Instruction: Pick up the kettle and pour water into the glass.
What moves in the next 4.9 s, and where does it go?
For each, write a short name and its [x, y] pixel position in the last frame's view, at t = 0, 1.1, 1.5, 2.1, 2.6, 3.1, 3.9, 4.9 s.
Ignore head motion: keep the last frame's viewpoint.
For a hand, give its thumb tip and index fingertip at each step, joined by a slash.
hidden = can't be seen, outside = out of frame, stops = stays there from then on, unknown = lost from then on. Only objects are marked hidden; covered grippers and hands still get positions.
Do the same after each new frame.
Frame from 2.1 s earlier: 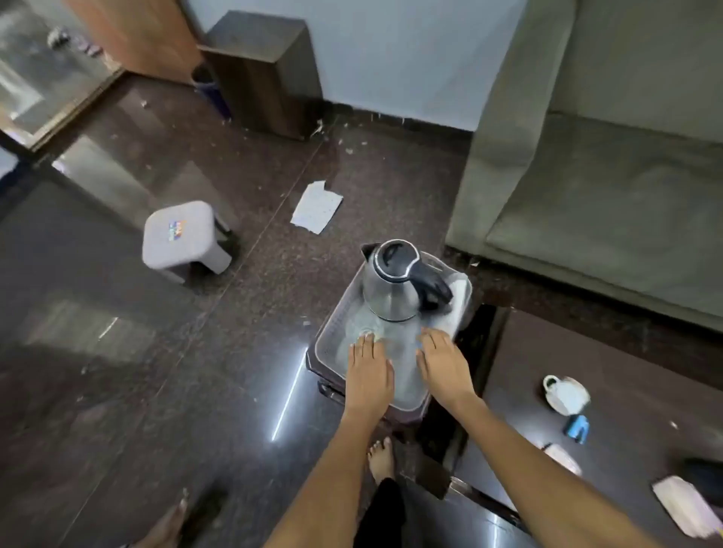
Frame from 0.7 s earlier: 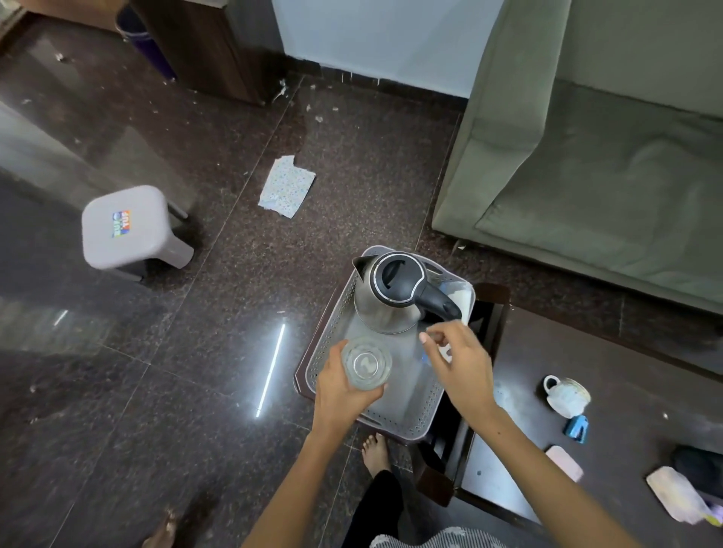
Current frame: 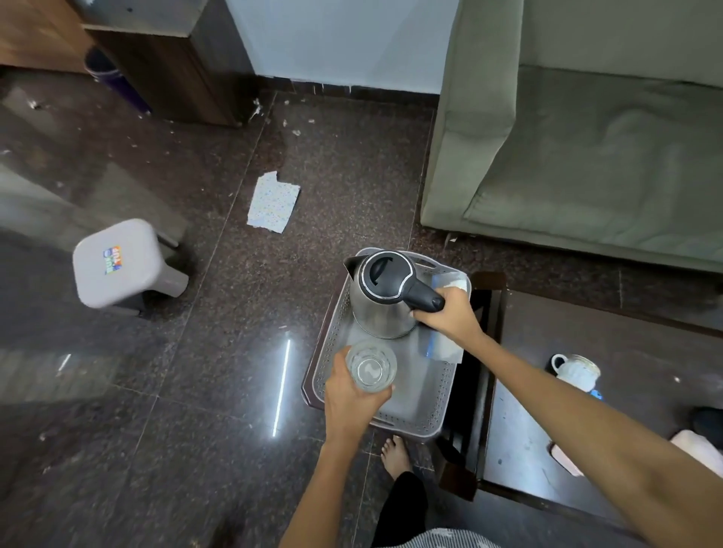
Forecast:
steel electric kettle with black handle: [386, 294] outside outside outside outside outside outside outside
clear drinking glass: [371, 367] [646, 507] outside [690, 504] [681, 502] [675, 499] [670, 498] [670, 496]
left hand: [396, 390]/[358, 351] outside/[636, 489] outside [707, 547]/[679, 486] [702, 547]/[668, 475] [682, 527]/[662, 473] [674, 520]/[653, 469] [675, 520]/[654, 470]
right hand: [411, 315]/[433, 316] outside outside outside outside outside outside outside

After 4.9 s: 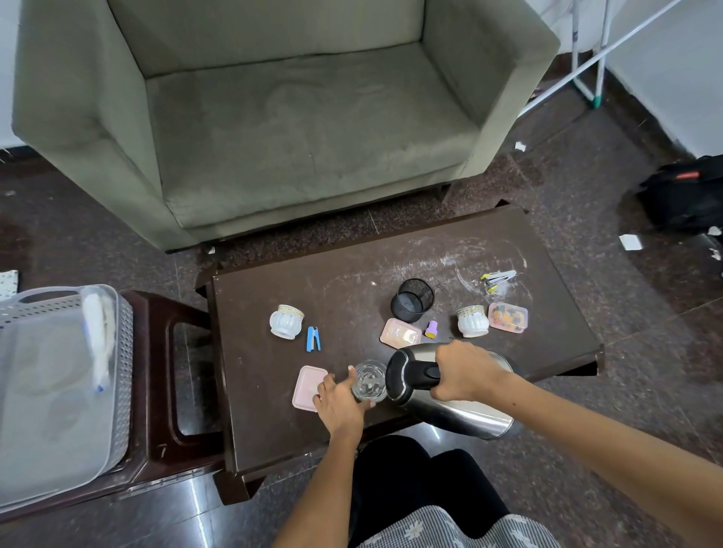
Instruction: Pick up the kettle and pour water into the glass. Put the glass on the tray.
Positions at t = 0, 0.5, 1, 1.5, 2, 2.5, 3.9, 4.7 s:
steel electric kettle with black handle: [446, 390] [448, 391] [448, 390] [441, 389] [414, 390] [212, 375] [29, 346] [30, 354]
left hand: [372, 399]/[351, 368] [372, 400]/[351, 367] [373, 400]/[352, 368] [367, 398]/[356, 370] [343, 395]/[358, 369] [65, 439]/[88, 378] outside [95, 348]/[107, 335]
right hand: [441, 383]/[458, 372] [440, 383]/[455, 373] [441, 383]/[457, 373] [462, 401]/[486, 396] [470, 419]/[511, 420] [182, 416]/[238, 401] outside/[27, 336] [230, 317]/[234, 310]

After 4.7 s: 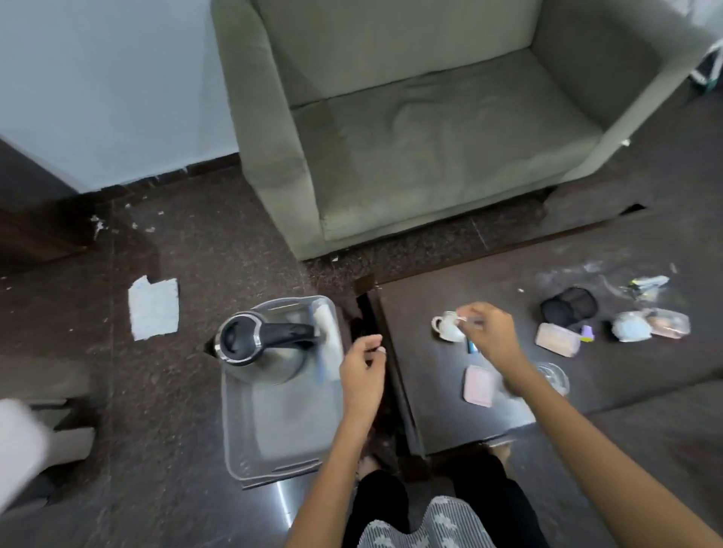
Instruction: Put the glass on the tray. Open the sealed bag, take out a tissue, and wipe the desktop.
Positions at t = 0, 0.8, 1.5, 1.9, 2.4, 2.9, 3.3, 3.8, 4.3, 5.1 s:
clear drinking glass: [550, 380] [539, 382] [639, 351] [647, 297] [611, 293] [603, 296] [607, 298] [609, 298] stops
left hand: [386, 352]/[388, 342] [543, 382]/[541, 377] [608, 360]/[606, 355] [623, 324]/[629, 319] [610, 313]/[609, 306] [602, 315]/[600, 310] [600, 319]/[598, 314] [595, 320]/[592, 316] [573, 336]/[571, 331] [444, 355]/[444, 350]
right hand: [467, 327]/[466, 320] [554, 407]/[534, 363] [645, 372]/[640, 330] [655, 319]/[648, 284] [621, 313]/[605, 278] [615, 316]/[599, 282] [624, 314]/[597, 284] [630, 312]/[598, 282] [598, 306]/[583, 293] [454, 335]/[446, 329]

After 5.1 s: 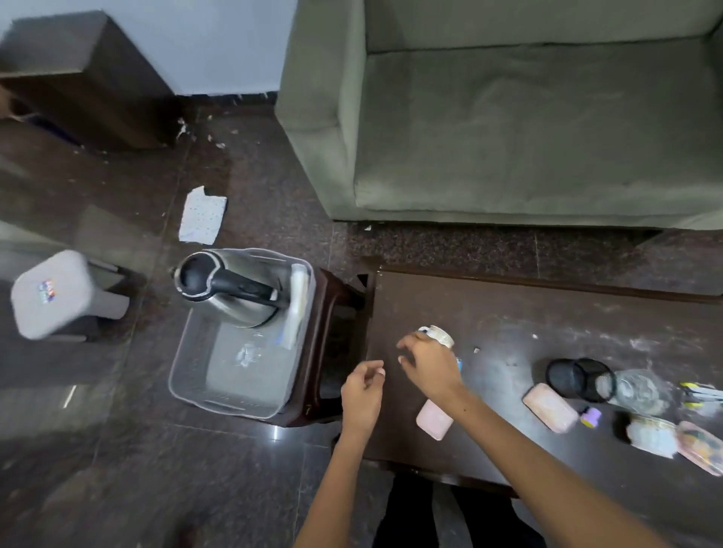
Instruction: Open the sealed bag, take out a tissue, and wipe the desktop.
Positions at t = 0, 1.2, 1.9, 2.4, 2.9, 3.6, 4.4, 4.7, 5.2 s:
clear zip bag with blue seal: [293, 305] [416, 338] [556, 404] [590, 422] [580, 454] [563, 501] [534, 474] [515, 455] [526, 461]
left hand: [380, 371]/[384, 365] [377, 370]/[375, 368] [540, 435]/[539, 434] [621, 506]/[622, 479] [537, 465]/[528, 416] [567, 509]/[563, 506] [538, 483]/[536, 482] [499, 475]/[501, 476] [535, 494]/[547, 489]
right hand: [402, 354]/[399, 345] [433, 368]/[432, 362] [591, 440]/[600, 456] [615, 445]/[623, 460] [629, 475]/[626, 482] [585, 523]/[562, 492] [587, 467]/[590, 465] [614, 442]/[613, 441] [561, 436]/[554, 445]

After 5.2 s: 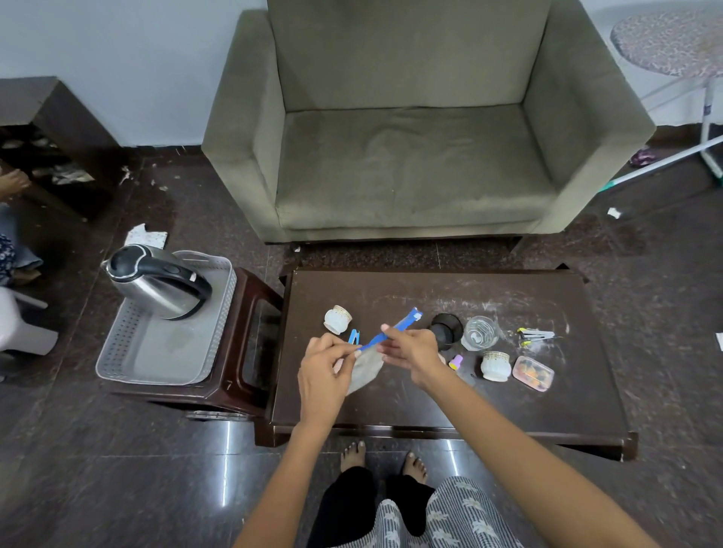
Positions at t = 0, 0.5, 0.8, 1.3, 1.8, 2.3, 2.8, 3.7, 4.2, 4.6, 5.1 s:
clear zip bag with blue seal: [371, 356] [383, 331] [387, 340] [383, 339] [387, 361] [384, 363] [383, 363] [381, 361] [373, 352] [376, 356] [374, 368]
left hand: [356, 353]/[362, 348] [386, 358]/[376, 347] [382, 350]/[381, 344] [388, 352]/[383, 341] [383, 352]/[390, 350] [383, 354]/[389, 352] [380, 354]/[386, 352] [372, 342]/[381, 336] [335, 345]/[358, 337] [341, 367]/[356, 330] [341, 379]/[367, 339]
right hand: [383, 327]/[385, 339] [373, 337]/[384, 342] [380, 330]/[386, 335] [385, 340]/[382, 343] [387, 344]/[384, 347] [391, 349]/[385, 353] [390, 347]/[384, 355] [390, 339]/[390, 338] [399, 376]/[399, 376] [399, 377]/[393, 372] [387, 382]/[382, 373]

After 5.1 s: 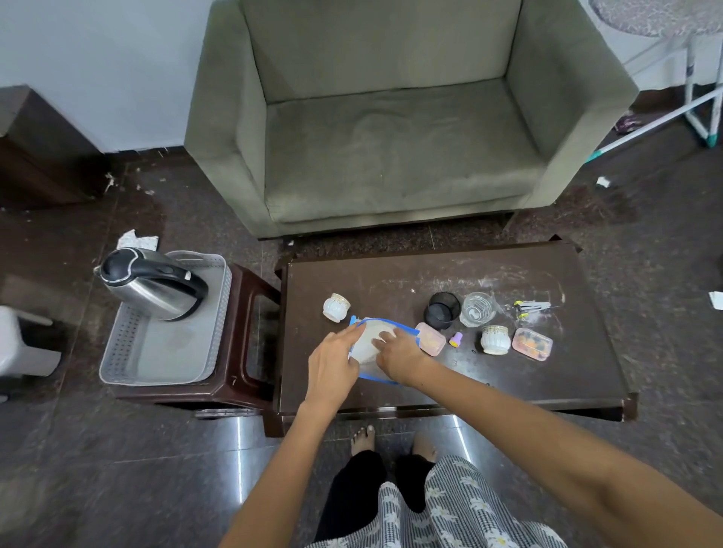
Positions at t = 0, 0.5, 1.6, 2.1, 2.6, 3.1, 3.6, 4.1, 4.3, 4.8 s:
clear zip bag with blue seal: [375, 348] [358, 352] [372, 344] [372, 355] [354, 343] [363, 339] [365, 327] [345, 335] [330, 312] [332, 347]
white tissue: [368, 343] [369, 326] [359, 317] [346, 317] [387, 302] [391, 298] [384, 295] [400, 285] [398, 303] [395, 320]
left hand: [344, 361]/[366, 321] [339, 354]/[341, 342] [358, 356]/[353, 339] [354, 341]/[358, 336] [321, 330]/[321, 326] [335, 331]/[337, 327] [332, 338]/[333, 326] [322, 325]/[325, 323] [311, 323]/[313, 323] [363, 363]/[359, 357]
right hand: [389, 361]/[384, 354] [417, 344]/[385, 322] [375, 342]/[378, 333] [356, 340]/[359, 336] [403, 316]/[404, 314] [406, 333]/[403, 312] [402, 310]/[400, 310] [418, 314]/[406, 302] [422, 330]/[404, 320] [424, 340]/[408, 335]

